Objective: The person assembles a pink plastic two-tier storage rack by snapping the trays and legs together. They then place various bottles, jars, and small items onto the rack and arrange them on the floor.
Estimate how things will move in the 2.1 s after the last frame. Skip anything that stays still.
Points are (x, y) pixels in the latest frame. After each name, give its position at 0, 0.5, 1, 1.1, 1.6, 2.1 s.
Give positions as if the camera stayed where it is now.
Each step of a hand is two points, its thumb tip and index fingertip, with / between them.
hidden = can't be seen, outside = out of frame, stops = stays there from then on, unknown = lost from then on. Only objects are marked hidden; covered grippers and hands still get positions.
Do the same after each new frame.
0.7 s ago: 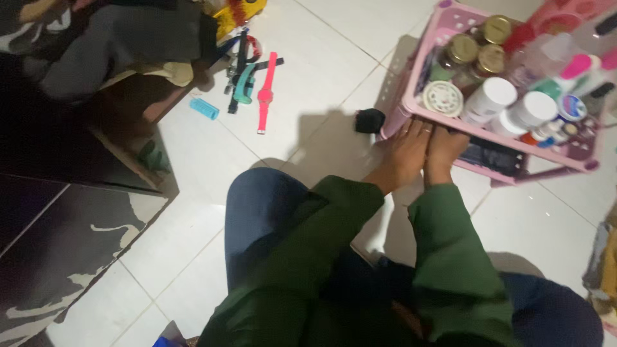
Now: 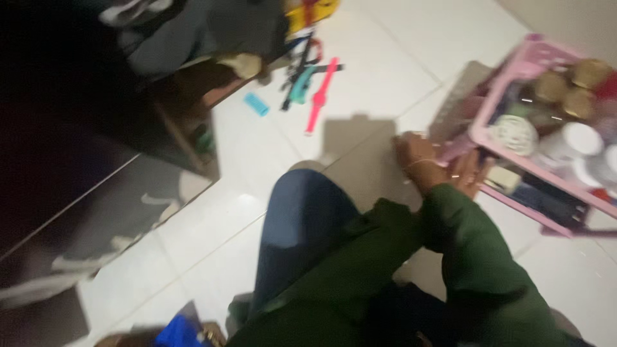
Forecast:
small black pouch: (483, 190) (542, 229) hidden hidden hidden hidden
left hand: (483, 191)/(483, 164) (481, 194)/(481, 165) (481, 187)/(476, 162) (482, 189)/(476, 164) (532, 212)/(540, 137) (500, 174)/(484, 115)
right hand: (393, 152)/(400, 144) (541, 232)/(566, 223) (523, 226)/(558, 205) (526, 229)/(564, 208) (568, 237)/outside (575, 239)/outside

